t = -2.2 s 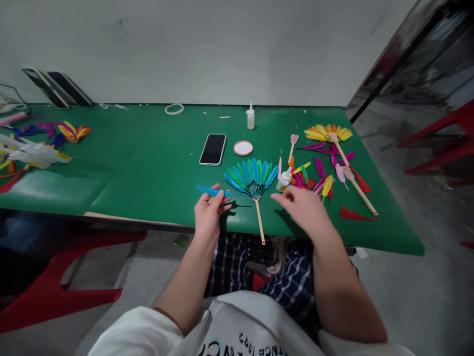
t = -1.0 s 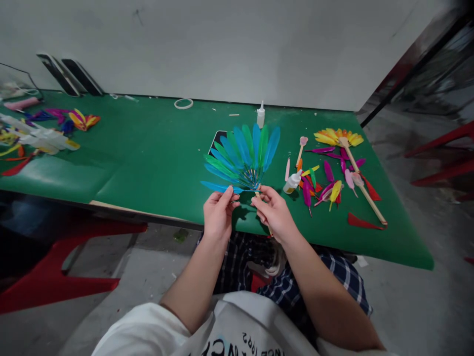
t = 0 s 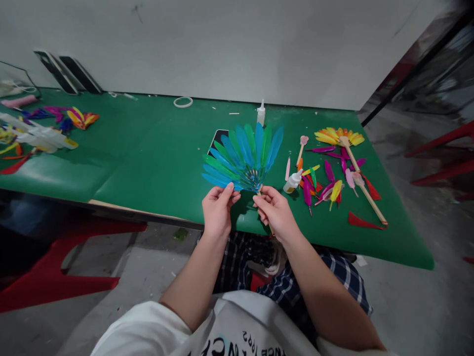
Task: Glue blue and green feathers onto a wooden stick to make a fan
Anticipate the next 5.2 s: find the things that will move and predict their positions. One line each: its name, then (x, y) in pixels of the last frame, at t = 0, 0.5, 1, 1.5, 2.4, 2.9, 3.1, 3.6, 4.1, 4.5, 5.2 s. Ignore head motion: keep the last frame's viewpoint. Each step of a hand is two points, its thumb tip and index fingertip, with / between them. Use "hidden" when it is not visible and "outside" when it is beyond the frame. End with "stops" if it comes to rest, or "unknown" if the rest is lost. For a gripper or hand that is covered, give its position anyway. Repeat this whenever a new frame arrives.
blue and green feather fan on wooden stick: (249, 159) (251, 161) (256, 163) (257, 161) (257, 159) (256, 158) (257, 158) (258, 158) stops
blue feather: (222, 182) (226, 181) (232, 179) (234, 178) (229, 175) stops
left hand: (234, 184)/(229, 193) (237, 184)/(234, 191) (236, 183)/(237, 186) (238, 181)/(239, 185) (253, 186)/(252, 191) (253, 185)/(252, 190) (254, 185)/(253, 190) (255, 185)/(253, 190) (255, 186)/(253, 191) (255, 186)/(254, 191) (248, 184)/(246, 190)
right hand: (255, 195)/(255, 190) (258, 192)/(258, 192) (260, 191)/(259, 190) (262, 191)/(261, 191) (262, 189)/(260, 190) (262, 191)/(258, 190) (263, 190)/(259, 190) (263, 191)/(259, 191) (263, 190)/(259, 192) (262, 190)/(260, 194) (264, 189)/(264, 197)

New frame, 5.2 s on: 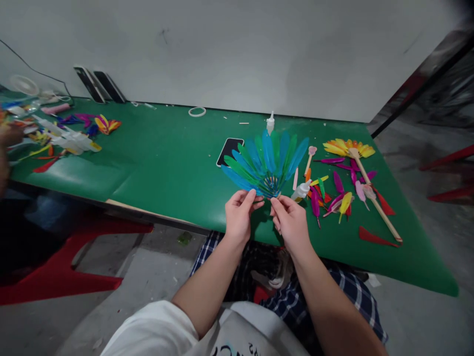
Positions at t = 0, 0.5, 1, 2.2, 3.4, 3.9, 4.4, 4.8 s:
blue feather: (241, 181) (242, 182) (243, 184) (245, 189) (247, 183) (247, 183) (248, 178) (246, 177)
left hand: (256, 192)/(255, 198) (250, 189)/(247, 189) (244, 184)/(242, 188) (241, 186)/(241, 187) (254, 187)/(252, 194) (254, 184)/(254, 189) (257, 185)/(259, 191) (262, 187)/(262, 194)

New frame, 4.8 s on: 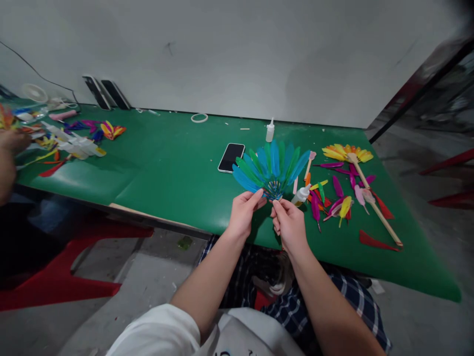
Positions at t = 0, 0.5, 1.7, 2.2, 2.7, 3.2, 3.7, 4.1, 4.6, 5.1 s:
blue and green feather fan on wooden stick: (273, 174) (271, 176) (272, 176) (273, 175) (272, 176) (278, 173) (272, 176) (247, 172) (263, 180) (262, 185)
blue feather: (247, 181) (246, 182) (246, 180) (246, 181) (246, 181) (251, 179) (262, 170) (272, 162) (294, 177) (292, 182)
left hand: (263, 191)/(263, 197) (262, 192)/(261, 198) (263, 193)/(262, 200) (267, 195)/(264, 200) (261, 192)/(259, 198) (261, 197)/(262, 196) (270, 210)/(269, 199) (257, 203)/(255, 199) (267, 211)/(264, 205) (270, 211)/(270, 212)
right hand: (275, 200)/(272, 207) (274, 201)/(272, 208) (274, 201)/(272, 213) (274, 200)/(275, 212) (275, 200)/(272, 205) (280, 199)/(276, 210) (278, 203)/(276, 193) (262, 212)/(260, 192) (280, 196)/(279, 199) (285, 194)/(285, 197)

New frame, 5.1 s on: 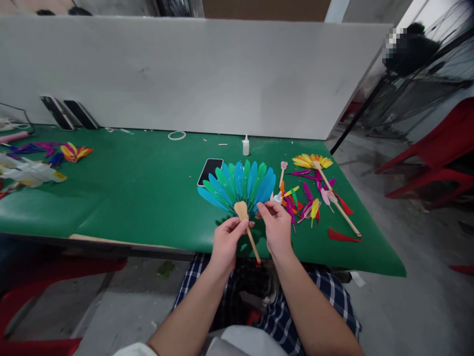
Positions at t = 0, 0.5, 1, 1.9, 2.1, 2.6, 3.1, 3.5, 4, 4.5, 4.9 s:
blue and green feather fan on wooden stick: (239, 197) (242, 200) (244, 199) (227, 190) (229, 190) (228, 188) (239, 190) (240, 189) (244, 190) (241, 190) (238, 190)
blue feather: (265, 192) (269, 196) (270, 197) (253, 183) (254, 182) (209, 204) (214, 195) (214, 194) (218, 194) (214, 195) (213, 196)
left hand: (248, 221)/(249, 221) (249, 225)/(250, 225) (250, 226)/(250, 227) (238, 214)/(237, 217) (238, 214)/(238, 215) (237, 213)/(237, 215) (240, 213)/(239, 214) (241, 213)/(239, 215) (240, 213)/(239, 216) (242, 213)/(242, 219) (239, 212)/(238, 220)
right hand: (259, 204)/(261, 206) (274, 197)/(276, 197) (277, 196)/(280, 196) (236, 221)/(232, 223) (236, 220)/(232, 223) (240, 217)/(241, 217) (242, 215)/(244, 214) (242, 214)/(243, 216) (242, 217)/(242, 219) (241, 219)/(243, 222) (240, 220)/(238, 221)

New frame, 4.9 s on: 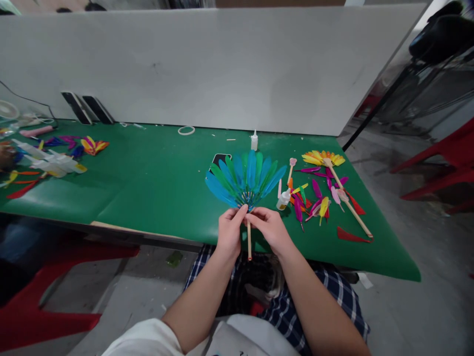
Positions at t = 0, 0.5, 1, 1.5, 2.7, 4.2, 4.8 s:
blue and green feather fan on wooden stick: (247, 185) (247, 186) (248, 187) (250, 189) (249, 189) (254, 187) (233, 184)
blue feather: (221, 190) (222, 191) (224, 192) (225, 192) (226, 195) (232, 186) (212, 186)
left hand: (247, 207)/(246, 215) (245, 207)/(248, 217) (243, 209)/(247, 217) (231, 197)/(233, 204) (219, 182)/(220, 184) (250, 213)/(252, 208) (247, 214)/(244, 207)
right hand: (248, 215)/(245, 216) (248, 213)/(246, 217) (248, 212)/(248, 217) (247, 212)/(247, 216) (247, 213)/(246, 216) (251, 210)/(251, 211) (297, 194)/(292, 196)

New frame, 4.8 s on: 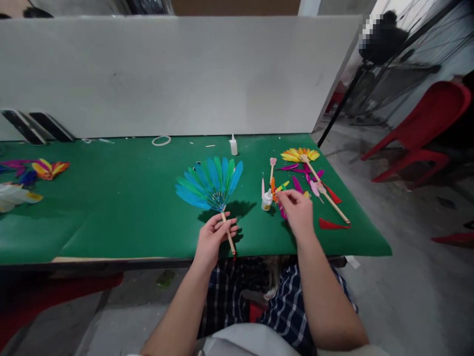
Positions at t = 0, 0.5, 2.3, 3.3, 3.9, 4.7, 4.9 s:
blue and green feather fan on wooden stick: (215, 192) (217, 191) (227, 183) (244, 193) stops
blue feather: (192, 197) (194, 196) hidden (214, 188) stops
left hand: (232, 220)/(229, 213) (233, 223)/(229, 215) (237, 228)/(243, 220) (239, 242)/(237, 228) (240, 243)/(239, 228) (238, 242)/(237, 228) (237, 240)/(237, 227)
right hand: (277, 193)/(274, 196) (269, 216)/(276, 186) (236, 288)/(236, 289) (278, 204)/(302, 171) (281, 205)/(311, 170) (278, 204)/(304, 174) (277, 205)/(303, 179)

